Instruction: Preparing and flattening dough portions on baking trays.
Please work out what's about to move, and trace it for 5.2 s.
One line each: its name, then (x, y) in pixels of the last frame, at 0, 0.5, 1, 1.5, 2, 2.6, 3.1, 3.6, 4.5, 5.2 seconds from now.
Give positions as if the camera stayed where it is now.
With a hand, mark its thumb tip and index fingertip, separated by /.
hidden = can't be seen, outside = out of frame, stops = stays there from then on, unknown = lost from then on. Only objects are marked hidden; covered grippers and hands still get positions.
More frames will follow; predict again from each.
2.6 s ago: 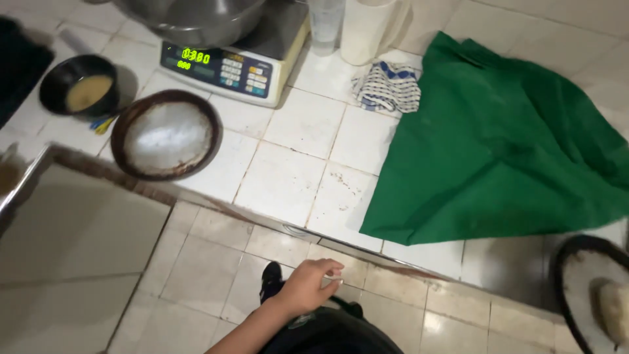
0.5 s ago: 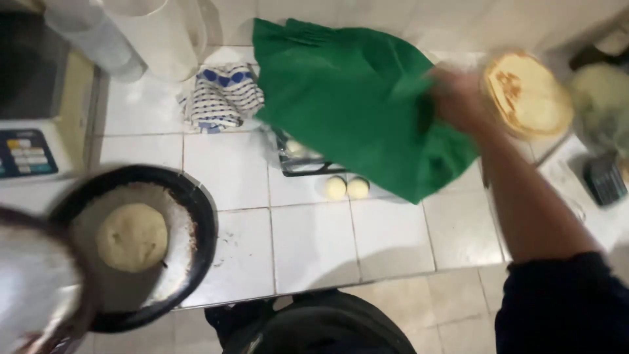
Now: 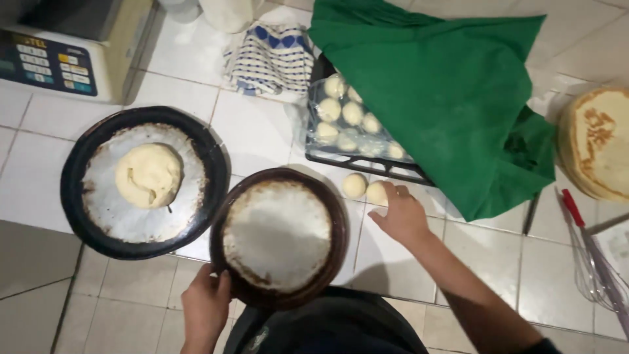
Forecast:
small brown-rimmed baking pan: (279, 237) (297, 240) stops
small dough portion: (377, 193) (409, 210) (409, 220) (416, 229) (414, 231) (412, 232) (439, 275) (430, 268) (424, 264) (422, 268)
left hand: (223, 271)/(219, 268) (243, 265)/(233, 267) (371, 267)/(376, 232) (427, 275)/(415, 229) (432, 267)/(413, 215) (407, 224)/(407, 215) (434, 280)/(421, 270) (423, 312)/(426, 276) (421, 299)/(421, 260) (423, 319)/(420, 276)
right hand: (372, 213)/(382, 184) (398, 212)/(406, 198) (400, 255)/(413, 224) (403, 284)/(408, 237) (409, 266)/(410, 220) (418, 229)/(422, 224) (454, 278)/(453, 264) (422, 315)/(427, 279) (419, 302)/(428, 260) (416, 330)/(426, 280)

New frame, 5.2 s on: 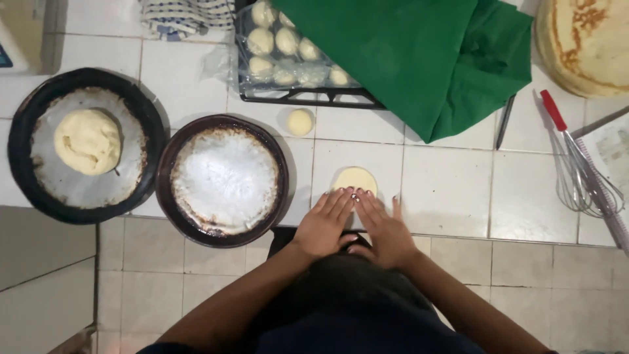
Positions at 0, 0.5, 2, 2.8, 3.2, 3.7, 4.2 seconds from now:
small dough portion: (355, 187) (356, 185) (356, 187) (357, 194) (364, 192) (370, 195) (283, 202)
left hand: (356, 236)/(353, 195) (359, 221)/(357, 188) (358, 232)/(351, 188) (339, 181)/(340, 170) (359, 179)/(354, 169) (358, 194)/(357, 181) (257, 217)/(248, 204)
right hand: (352, 246)/(360, 198) (350, 244)/(364, 189) (357, 236)/(364, 193) (380, 192)/(379, 172) (371, 185)/(374, 172) (373, 194)/(373, 184) (274, 204)/(265, 189)

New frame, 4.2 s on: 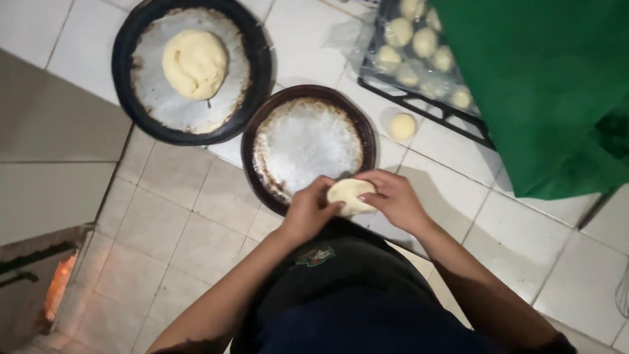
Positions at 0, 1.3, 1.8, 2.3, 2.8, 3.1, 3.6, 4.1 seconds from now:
small dough portion: (351, 197) (319, 178) (312, 184) stops
small dough portion: (402, 126) (398, 122) (393, 126) (436, 205) (437, 210) (442, 207) (452, 209) (434, 211)
left hand: (344, 205)/(338, 190) (321, 203)/(308, 161) (357, 204)/(356, 180) (410, 230)/(420, 208) (424, 253)/(434, 224) (428, 254)/(442, 215) (443, 224)/(456, 196) (454, 209)/(460, 195)
right hand: (361, 198)/(356, 181) (393, 131)/(401, 115) (387, 127)/(400, 117) (434, 217)/(460, 198) (431, 252)/(443, 223) (430, 248)/(450, 216) (458, 230)/(473, 199) (509, 264)/(516, 255)

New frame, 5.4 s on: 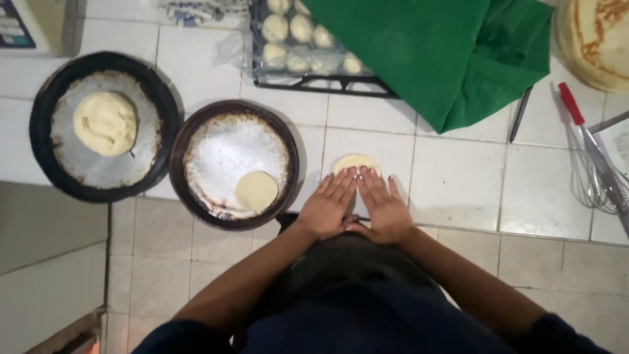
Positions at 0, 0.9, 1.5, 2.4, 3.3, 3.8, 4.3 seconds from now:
left hand: (355, 219)/(352, 179) (354, 202)/(349, 167) (356, 217)/(349, 169) (351, 231)/(349, 182) (356, 227)/(355, 182) (358, 217)/(353, 169) (360, 200)/(351, 162)
right hand: (349, 223)/(360, 178) (348, 222)/(357, 171) (347, 226)/(357, 170) (352, 234)/(364, 182) (357, 230)/(362, 185) (365, 225)/(371, 175) (356, 213)/(368, 162)

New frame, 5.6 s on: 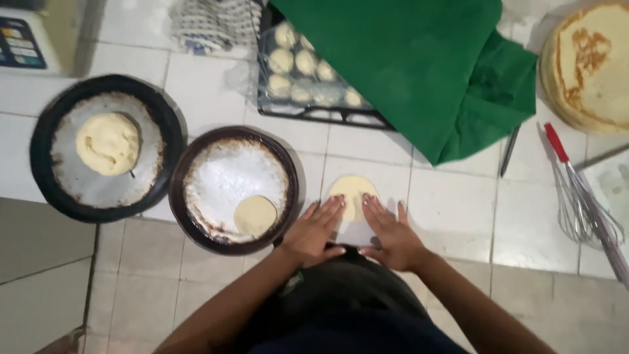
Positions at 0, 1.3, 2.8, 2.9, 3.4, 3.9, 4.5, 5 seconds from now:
small dough portion: (353, 197) (358, 193) (270, 166) (268, 166) (264, 165) (250, 156) (273, 156) (273, 156)
clear plastic sheet: (297, 75) (297, 75) (297, 75) (297, 75) (297, 75) (297, 75) (297, 75) (308, 40)
left hand: (346, 247)/(343, 201) (344, 182)/(339, 175) (246, 155)/(243, 147) (245, 153)/(242, 147) (265, 193)/(248, 152) (259, 202)/(237, 161) (240, 166)/(237, 144) (277, 59)/(264, 65)
right hand: (360, 245)/(367, 197) (359, 182)/(359, 170) (266, 163)/(264, 148) (266, 164)/(260, 146) (311, 187)/(309, 169) (252, 218)/(252, 170) (256, 153)/(256, 123) (312, 71)/(310, 53)

